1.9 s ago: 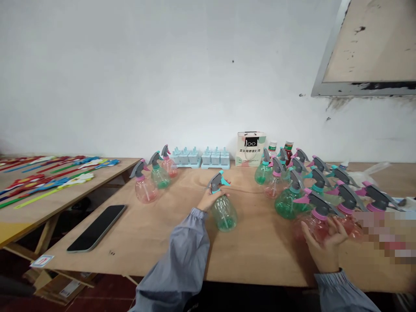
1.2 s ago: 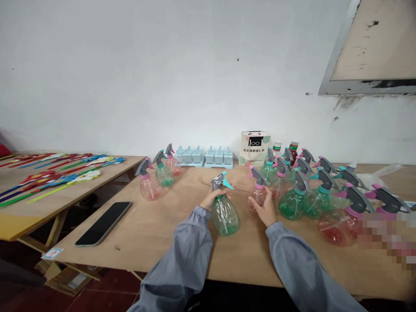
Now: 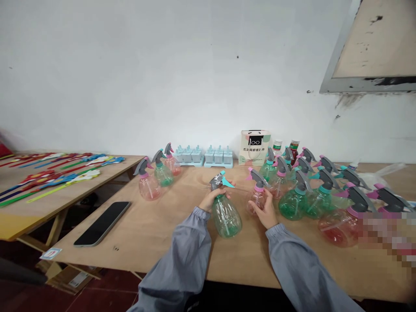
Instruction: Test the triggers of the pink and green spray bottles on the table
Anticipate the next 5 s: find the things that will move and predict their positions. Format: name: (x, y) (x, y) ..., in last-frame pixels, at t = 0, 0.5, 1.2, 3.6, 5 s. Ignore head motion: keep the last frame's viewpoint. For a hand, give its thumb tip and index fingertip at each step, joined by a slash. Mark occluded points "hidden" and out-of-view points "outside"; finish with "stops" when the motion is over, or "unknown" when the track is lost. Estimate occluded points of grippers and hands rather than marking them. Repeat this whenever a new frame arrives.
green spray bottle: (226, 211) (225, 212) (133, 208) (131, 200) (131, 200)
pink spray bottle: (258, 197) (258, 197) (257, 197) (228, 207) (229, 216)
green spray bottle: (294, 200) (294, 200) (294, 200) (294, 200) (265, 198)
left hand: (225, 191)/(229, 184) (224, 190)/(227, 185) (133, 188)/(132, 191) (235, 194)/(230, 179) (228, 195)/(230, 189)

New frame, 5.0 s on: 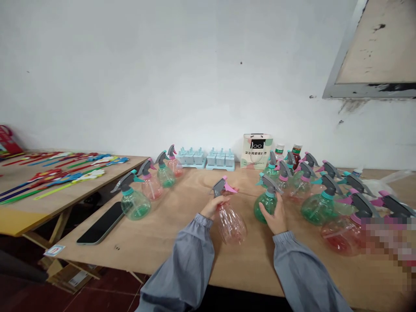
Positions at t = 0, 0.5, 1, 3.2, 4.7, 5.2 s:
pink spray bottle: (229, 219) (230, 219) (230, 218) (188, 164) stops
green spray bottle: (266, 203) (267, 203) (266, 203) (258, 204) (226, 218) (225, 214)
pink spray bottle: (282, 183) (282, 183) (282, 183) (282, 183) (263, 196) (259, 197)
left hand: (229, 198)/(231, 192) (229, 198)/(232, 189) (231, 196)/(233, 188) (195, 167)/(182, 160) (228, 198)/(231, 193) (226, 195)/(227, 190)
right hand: (261, 203)/(274, 190) (261, 203)/(274, 191) (261, 203)/(274, 190) (253, 208)/(268, 194) (253, 203)/(270, 192) (250, 206)/(264, 192)

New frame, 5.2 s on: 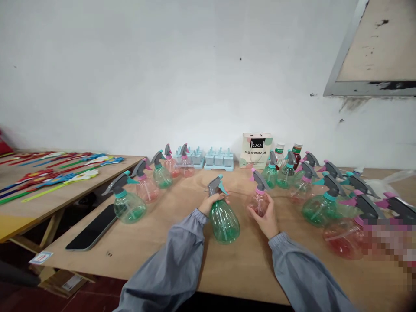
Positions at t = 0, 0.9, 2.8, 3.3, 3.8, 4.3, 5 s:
green spray bottle: (224, 217) (224, 217) (177, 180) (178, 173) stops
pink spray bottle: (259, 198) (260, 198) (260, 198) (259, 198) (256, 199) (234, 210) (224, 216)
left hand: (225, 197)/(227, 191) (225, 197)/(226, 194) (181, 183)/(172, 178) (182, 175)/(175, 171) (194, 176)/(185, 171) (241, 203)/(232, 181) (225, 190)/(229, 181)
right hand: (250, 207)/(265, 193) (251, 208)/(265, 194) (250, 208)/(264, 193) (249, 209)/(265, 194) (250, 209)/(262, 196) (238, 211)/(249, 197) (261, 186)/(278, 179)

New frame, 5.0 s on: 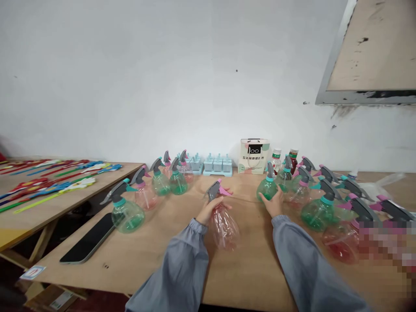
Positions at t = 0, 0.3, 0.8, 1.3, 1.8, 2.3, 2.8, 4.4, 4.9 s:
pink spray bottle: (224, 223) (224, 225) (225, 227) (224, 226) (223, 226) (191, 212) (168, 203) (166, 194) (166, 194)
green spray bottle: (267, 185) (266, 207) (264, 207) (264, 209) (264, 209) (264, 208) (263, 209) (252, 215) (235, 219)
left hand: (224, 196)/(228, 187) (223, 201)/(228, 193) (223, 202)/(227, 197) unknown
right hand: (260, 191)/(276, 184) (259, 216)/(272, 201) (257, 217)/(271, 202) (257, 217)/(270, 202) (257, 217)/(270, 202) (257, 217)/(270, 202) (257, 217)/(269, 202) (252, 222)/(256, 206) unknown

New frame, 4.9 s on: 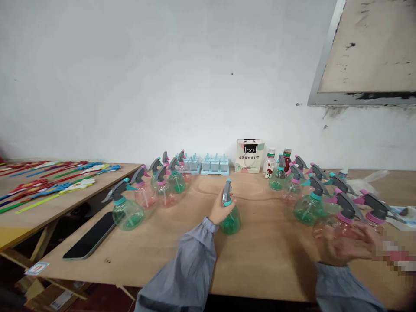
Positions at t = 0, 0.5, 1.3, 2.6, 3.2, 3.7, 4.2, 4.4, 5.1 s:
green spray bottle: (229, 214) (222, 219) (222, 221) (223, 221) (219, 216) (185, 213) (152, 209) stops
pink spray bottle: (335, 228) (309, 230) (256, 203) (256, 203) (256, 203) (256, 203) (255, 204) (255, 204) (242, 209)
left hand: (237, 201)/(231, 186) (225, 202)/(228, 190) (223, 202)/(226, 195) stops

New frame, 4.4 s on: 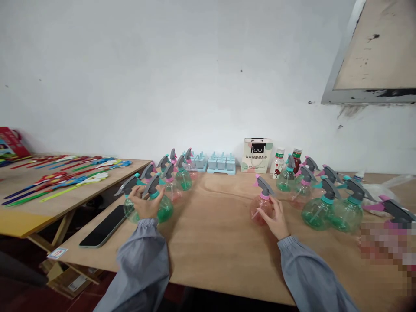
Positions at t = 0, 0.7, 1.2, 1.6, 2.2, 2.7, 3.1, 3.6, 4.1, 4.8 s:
pink spray bottle: (263, 205) (249, 210) (234, 212) (234, 215) (231, 219) (232, 217) (231, 217) (230, 220) (229, 220) (205, 198)
green spray bottle: (319, 209) (319, 209) (319, 209) (296, 206) (261, 203) stops
left hand: (164, 187)/(140, 186) (247, 211)/(232, 187) (236, 195)/(233, 193) (233, 193)/(234, 187) (228, 199)/(231, 189) (227, 198)/(228, 191) (227, 198)/(229, 191) (228, 200)/(231, 194) (226, 197)/(227, 193) (213, 185)/(207, 181)
right hand: (259, 208)/(266, 195) (249, 214)/(252, 199) (311, 200)/(347, 199) (287, 204)/(303, 196) (259, 206)/(265, 194) stops

